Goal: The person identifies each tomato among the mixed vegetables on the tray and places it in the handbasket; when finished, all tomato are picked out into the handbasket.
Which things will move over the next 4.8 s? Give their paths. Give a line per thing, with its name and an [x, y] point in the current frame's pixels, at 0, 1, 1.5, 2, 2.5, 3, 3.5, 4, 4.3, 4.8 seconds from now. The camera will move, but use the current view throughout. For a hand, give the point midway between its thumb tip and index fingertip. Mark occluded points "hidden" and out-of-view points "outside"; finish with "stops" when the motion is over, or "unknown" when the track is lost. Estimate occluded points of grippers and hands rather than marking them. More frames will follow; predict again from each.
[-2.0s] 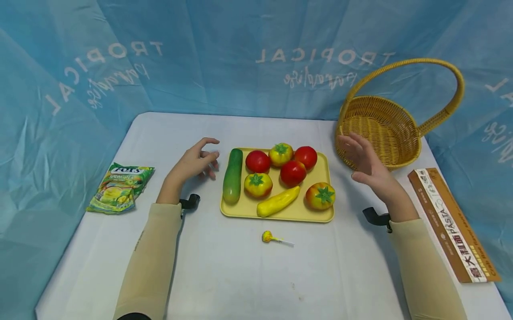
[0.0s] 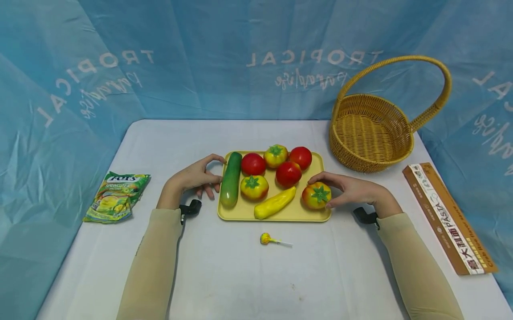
red and yellow tomato: [317, 196] [317, 192] [322, 182] [345, 148] [365, 131] [362, 134] [359, 135] [366, 151] stops
right hand: [310, 194] [310, 191] [317, 180] [340, 147] [359, 127] [355, 128] [354, 128] [356, 126] [356, 124] [337, 124]

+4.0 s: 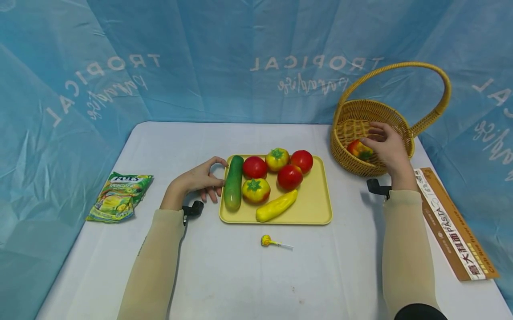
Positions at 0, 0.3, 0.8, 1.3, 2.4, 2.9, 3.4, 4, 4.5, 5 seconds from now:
red and yellow tomato: [301, 162] [301, 162] [301, 162] [301, 162] [301, 162] [301, 162] [302, 161] [301, 162] [302, 160] [306, 150]
right hand: [357, 130] [357, 128] [338, 127] [312, 140] [297, 157] [296, 159] [296, 161] [296, 160] [298, 158] [303, 149]

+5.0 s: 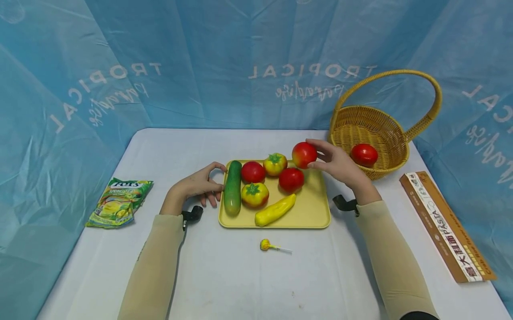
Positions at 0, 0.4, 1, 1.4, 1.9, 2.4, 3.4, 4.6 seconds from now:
red and yellow tomato: [304, 155] [315, 146] [350, 132] [359, 132] [356, 137] stops
right hand: [301, 153] [313, 144] [349, 130] [358, 130] [355, 134] [353, 135] [351, 127] [298, 166]

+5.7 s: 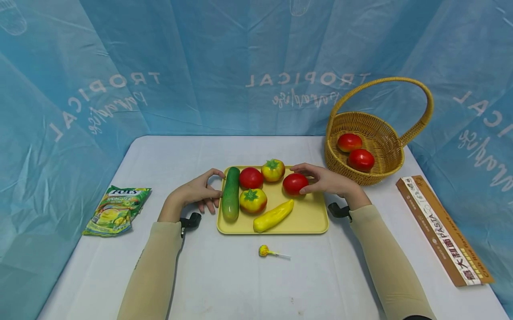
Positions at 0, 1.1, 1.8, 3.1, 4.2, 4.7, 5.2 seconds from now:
red and yellow tomato: [295, 184] [295, 184] [295, 184] [341, 145] [350, 145] [348, 146] [344, 158]
right hand: [289, 180] [289, 183] [289, 183] [336, 143] [344, 142] stops

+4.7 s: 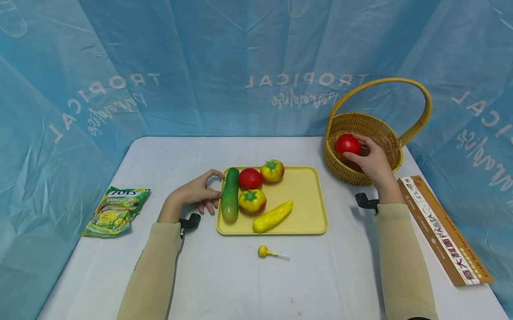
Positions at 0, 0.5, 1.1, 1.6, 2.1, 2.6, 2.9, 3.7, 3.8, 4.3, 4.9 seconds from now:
red and yellow tomato: [347, 147] [343, 158] stops
right hand: [342, 144] [342, 144] [343, 137] [316, 141] [282, 151] [272, 163] stops

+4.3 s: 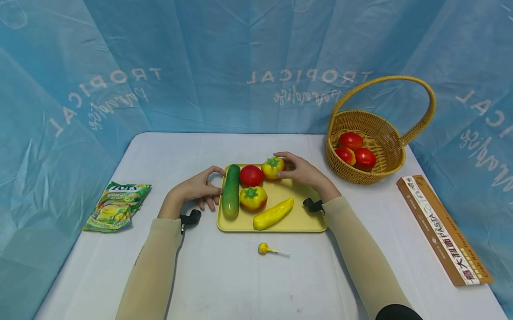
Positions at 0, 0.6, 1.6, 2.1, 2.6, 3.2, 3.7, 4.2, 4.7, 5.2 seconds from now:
red and yellow tomato: [273, 168] [275, 166] [316, 146] [349, 138] [367, 136] [363, 138] stops
right hand: [270, 164] [271, 163] [314, 143] [347, 135] [364, 134] [363, 135] [365, 133] [361, 120] [313, 133] [270, 171]

